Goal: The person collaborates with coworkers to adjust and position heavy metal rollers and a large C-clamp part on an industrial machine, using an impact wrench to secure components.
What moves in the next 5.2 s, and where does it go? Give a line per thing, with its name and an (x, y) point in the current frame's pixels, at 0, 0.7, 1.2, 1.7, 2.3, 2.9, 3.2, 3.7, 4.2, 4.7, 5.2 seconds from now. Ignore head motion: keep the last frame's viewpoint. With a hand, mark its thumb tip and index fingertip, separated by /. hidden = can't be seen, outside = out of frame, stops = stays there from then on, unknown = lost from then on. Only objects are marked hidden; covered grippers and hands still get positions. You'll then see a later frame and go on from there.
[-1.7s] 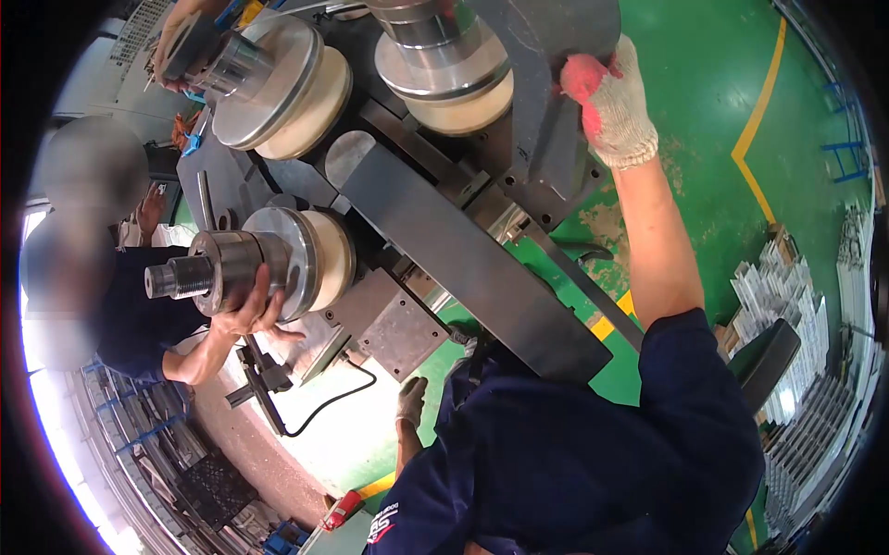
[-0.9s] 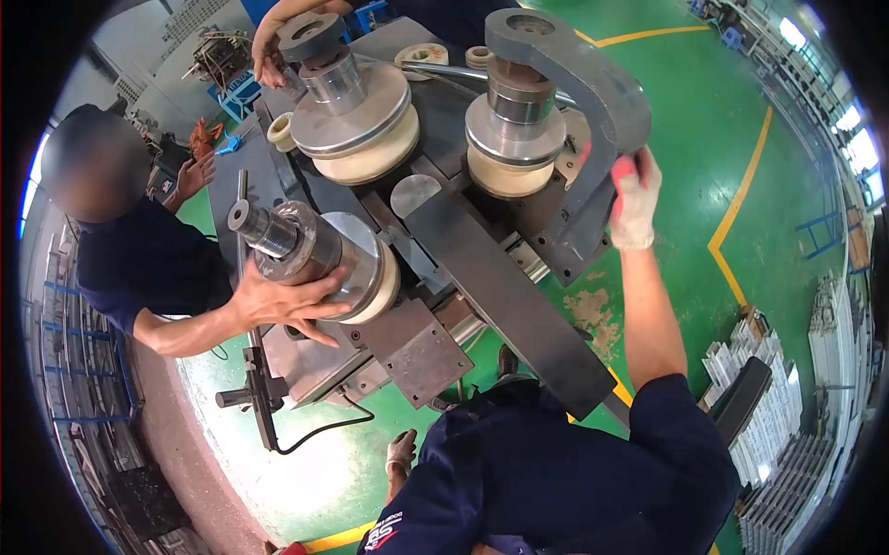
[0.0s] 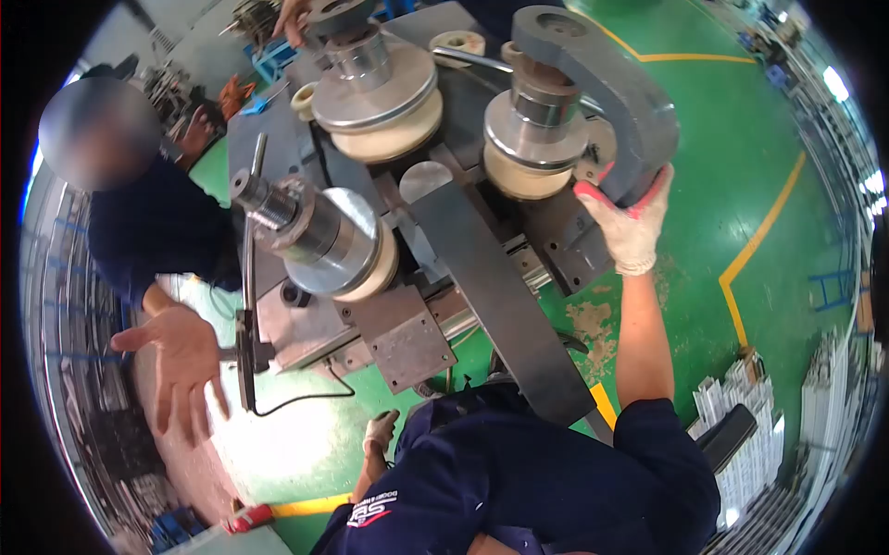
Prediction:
left hand: (397, 411)/(395, 413) (394, 432)/(390, 433) (373, 428)/(372, 418) (319, 419)/(319, 423) (358, 408)/(360, 401) (344, 416)/(344, 416) (358, 428)/(360, 426) (363, 469)/(360, 464) (385, 526)/(377, 518) (383, 515)/(379, 507) (382, 516)/(377, 509)
right hand: (581, 188)/(636, 162) (620, 233)/(617, 196) (664, 359)/(641, 335) (461, 477)/(469, 481) (454, 487)/(452, 487) (415, 544)/(414, 546) (424, 554)/outside (485, 550)/(483, 553) (570, 544)/(567, 546) (507, 539)/(511, 534) (514, 545)/(516, 545)

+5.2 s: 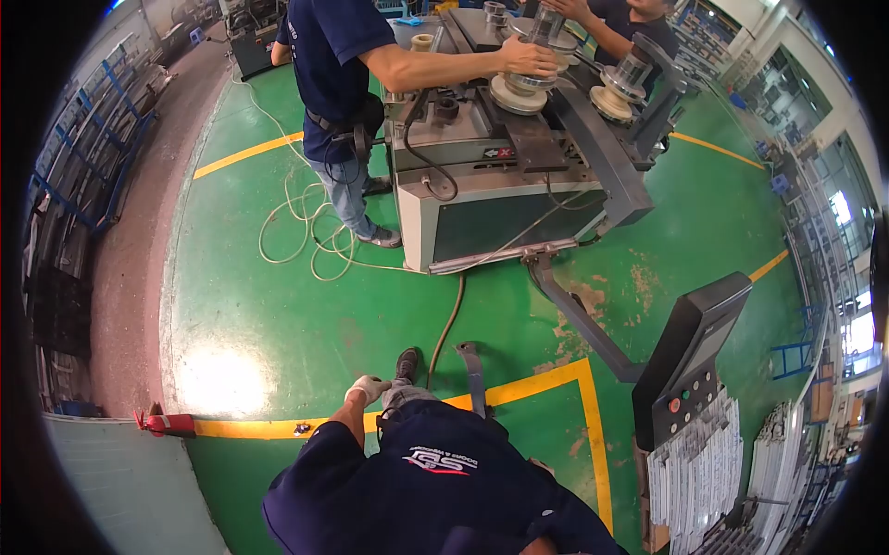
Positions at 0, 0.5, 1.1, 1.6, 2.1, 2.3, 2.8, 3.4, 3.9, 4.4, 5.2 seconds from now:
left hand: (392, 384)/(379, 384) (387, 389)/(376, 388) (386, 380)/(377, 379) (366, 401)/(365, 406) (351, 428)/(352, 433) (359, 436)/(359, 440) (365, 391)/(365, 394) (453, 312)/(436, 329) (554, 311)/(516, 303) (401, 318)/(392, 314) (637, 69)/(620, 50)
right hand: (530, 457)/(528, 462) (523, 456)/(524, 460) (519, 429)/(523, 429) (350, 335)/(355, 327) (225, 388)/(223, 380) (225, 396)/(219, 389) (384, 285)/(394, 279) (619, 283)/(620, 314) (724, 313)/(726, 352) (478, 363)/(488, 370) (645, 117)/(670, 119)

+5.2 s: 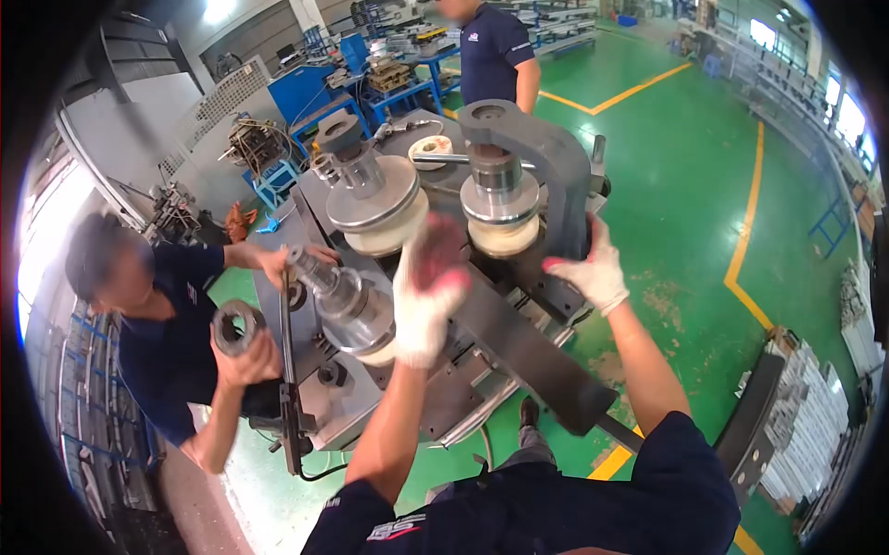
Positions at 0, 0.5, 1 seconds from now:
left hand: (467, 277)/(433, 219) (478, 112)/(484, 103) (474, 119)/(479, 107)
right hand: (548, 265)/(589, 217) (553, 240)/(565, 203) (558, 235)/(564, 198)

